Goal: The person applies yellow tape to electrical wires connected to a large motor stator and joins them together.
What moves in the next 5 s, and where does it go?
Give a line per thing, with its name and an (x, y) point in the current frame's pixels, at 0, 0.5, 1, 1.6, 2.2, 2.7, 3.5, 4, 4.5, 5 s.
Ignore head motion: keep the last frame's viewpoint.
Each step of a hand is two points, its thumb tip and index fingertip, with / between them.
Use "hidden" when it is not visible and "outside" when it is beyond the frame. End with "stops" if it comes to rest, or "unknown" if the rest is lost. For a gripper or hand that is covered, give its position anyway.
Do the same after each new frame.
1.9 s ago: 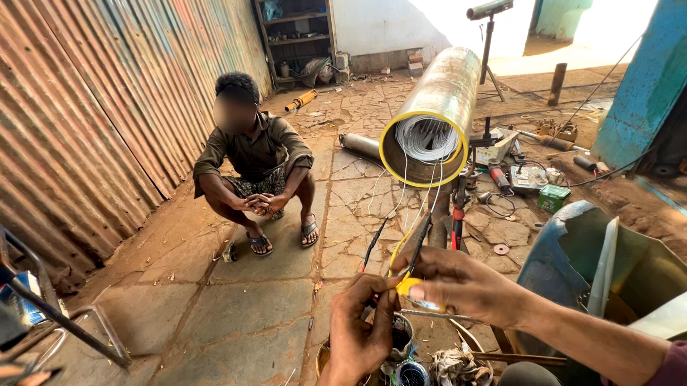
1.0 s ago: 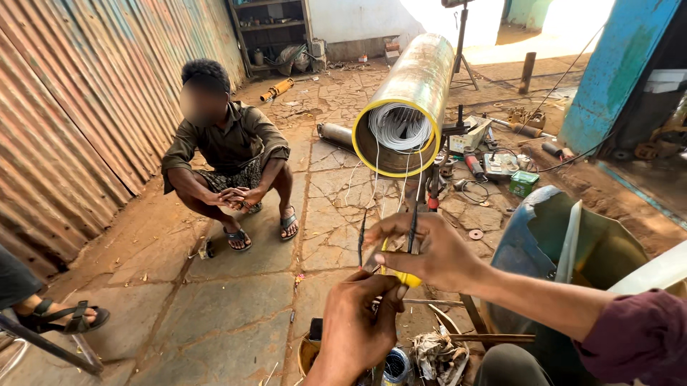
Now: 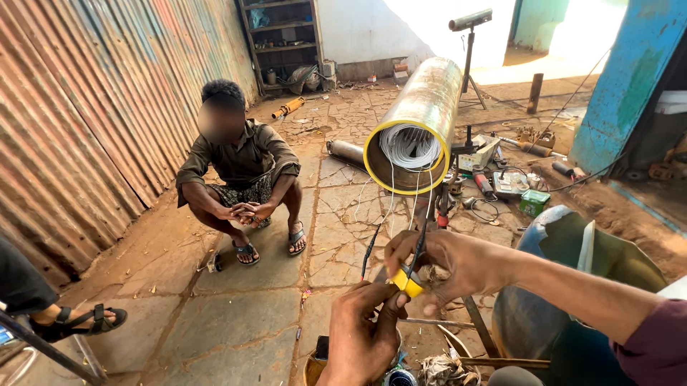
yellow tape roll: (408, 282) (407, 275) (401, 274) (414, 270) (438, 274) (436, 270) (394, 255) (396, 256) (398, 254) (398, 246)
stator lead wires spliced to cable: (404, 234) (403, 227) (405, 228) (406, 228) (412, 239) (415, 239) (413, 260) (407, 260) (408, 258) (404, 247)
left hand: (398, 298)/(401, 297) (401, 291)/(406, 293) (408, 297)/(410, 292) (407, 282)/(412, 272) (405, 283)/(410, 278) (401, 275)/(405, 265) (406, 273)/(409, 270) (404, 275)/(402, 274) (405, 269)/(401, 279) (399, 268)/(396, 268)
right hand: (425, 310)/(395, 272) (415, 274)/(384, 254) (411, 270)/(388, 257) (430, 290)/(408, 262) (446, 278)/(431, 246) (437, 267)/(424, 232) (398, 246)/(384, 237) (382, 246)/(376, 230) (392, 240)/(385, 230) (386, 234)/(383, 220)

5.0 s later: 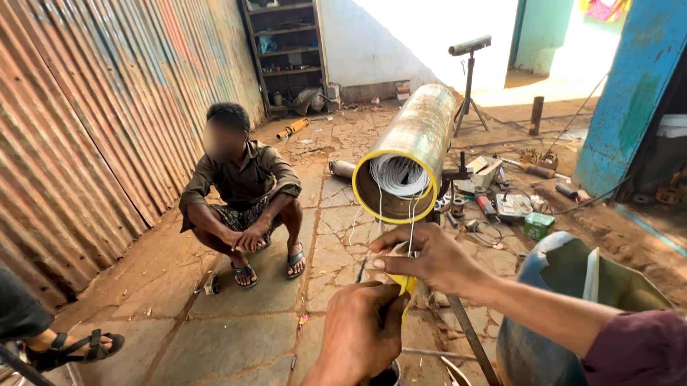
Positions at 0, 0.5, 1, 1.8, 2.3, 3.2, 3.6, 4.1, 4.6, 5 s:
yellow tape roll: (400, 279) (391, 274) (393, 272) (421, 273) (417, 274) (408, 267) (399, 261) (409, 263) (419, 264) (417, 233)
left hand: (401, 304)/(398, 304) (399, 301)/(391, 312) (400, 294)/(394, 306) (388, 294)/(393, 276) (390, 289)/(392, 279) (384, 284)/(392, 274) (386, 286)/(396, 267) (391, 288)/(402, 270) (386, 287)/(394, 272) (405, 288)/(418, 264)
right hand: (388, 267)/(385, 251) (389, 262)/(387, 253) (391, 267)/(391, 254) (422, 286)/(403, 259) (420, 281)/(402, 258) (418, 287)/(387, 257) (390, 246)/(381, 241) (393, 246)/(387, 238) (415, 295)/(400, 265) (417, 251)/(422, 236)

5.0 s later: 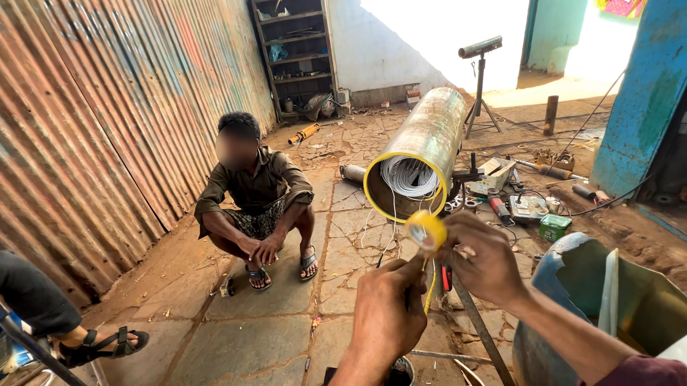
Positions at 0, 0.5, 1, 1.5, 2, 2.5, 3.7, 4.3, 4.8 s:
yellow tape roll: (425, 231) (496, 364) outside (433, 324) (383, 275) (379, 312) (402, 307) (370, 311) (363, 303)
stator lead wires spliced to cable: (421, 273) (420, 298) (413, 320) (404, 311) (405, 324) (388, 297) (398, 300) (393, 309) (388, 309)
left hand: (413, 285)/(426, 261) (423, 361)/(400, 314) outside (366, 339)/(380, 335) (400, 348)/(416, 341) (375, 329)/(366, 310) (386, 332)/(384, 325) (379, 327)/(384, 336) (385, 329)/(388, 322)
right hand: (425, 248)/(430, 234) outside/(490, 358) outside (454, 362)/(452, 344) (395, 291)/(374, 255) (387, 337)/(361, 269) (407, 336)/(395, 308) (365, 326)/(354, 302) (347, 323)/(358, 293)

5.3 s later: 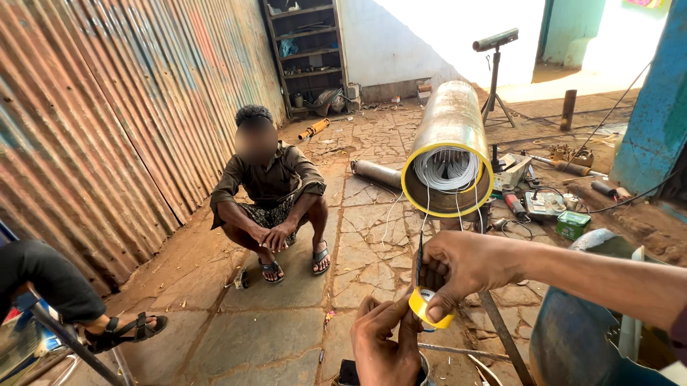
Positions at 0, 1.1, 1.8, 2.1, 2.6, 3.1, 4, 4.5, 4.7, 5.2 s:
yellow tape roll: (430, 308) (408, 291) (423, 285) (441, 275) (422, 275) (412, 272) (408, 265) (425, 270) (425, 268) (430, 261)
stator lead wires spliced to cable: (423, 281) (434, 291) (439, 291) (434, 291) (433, 291) (436, 288) (445, 284) (443, 287) (447, 289) (455, 287)
left hand: (412, 315)/(414, 294) (423, 308)/(426, 300) (429, 299)/(431, 303) (416, 302)/(413, 287) (416, 294)/(417, 288) (415, 283)/(419, 277) (426, 287)/(425, 285) (425, 284)/(423, 280) (427, 295)/(431, 293) (434, 277)/(428, 286)
right hand: (438, 324)/(429, 298) (422, 303)/(418, 279) (396, 281)/(389, 260) (453, 291)/(428, 271) (437, 295)/(403, 269) (424, 278)/(398, 264) (415, 276)/(415, 267) (439, 280)/(421, 264) (402, 270)/(388, 251) (411, 252)/(404, 247)

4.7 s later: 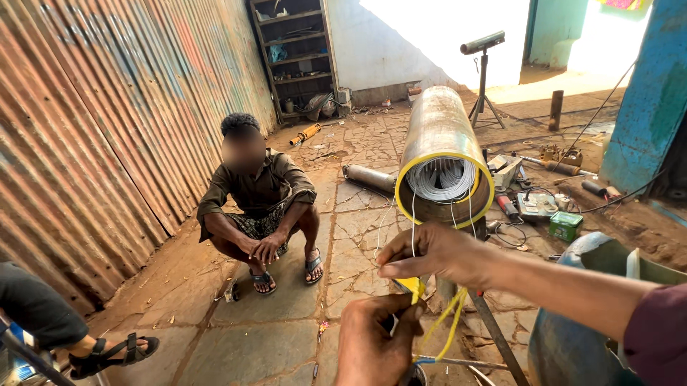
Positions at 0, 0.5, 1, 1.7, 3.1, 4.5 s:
yellow tape roll: (409, 284) (414, 276) (401, 275) (410, 278) (391, 252) (431, 257)
left hand: (412, 313)/(416, 310) (419, 293)/(414, 303) (417, 300)/(413, 310) (403, 296)/(405, 295) (412, 282)/(404, 290) (403, 280)/(408, 263)
right hand: (384, 289)/(370, 266) (393, 268)/(387, 261) (392, 270)/(382, 251) (419, 285)/(393, 263) (390, 255)/(388, 242) (437, 273)/(411, 248)

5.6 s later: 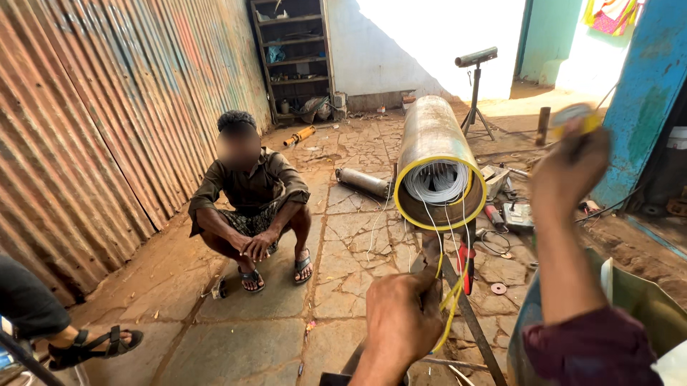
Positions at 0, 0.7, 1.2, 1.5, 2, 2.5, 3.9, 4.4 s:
yellow tape roll: (575, 119) (440, 385) outside outside (476, 307) (404, 309) (420, 316) (403, 313)
stator lead wires spliced to cable: (449, 287) (466, 316) (466, 316) (466, 316) (432, 309) (413, 302) (441, 328) (443, 322)
left hand: (436, 284)/(437, 272) outside/(411, 377) outside outside/(409, 383) (412, 325)/(420, 318) (391, 319)/(388, 300) (428, 328)/(432, 336) (419, 332)/(423, 329)
right hand: (568, 111)/(557, 127) outside outside outside (483, 329)/(486, 306) (411, 327)/(410, 273) (397, 310)/(390, 277) (420, 329)/(411, 310)

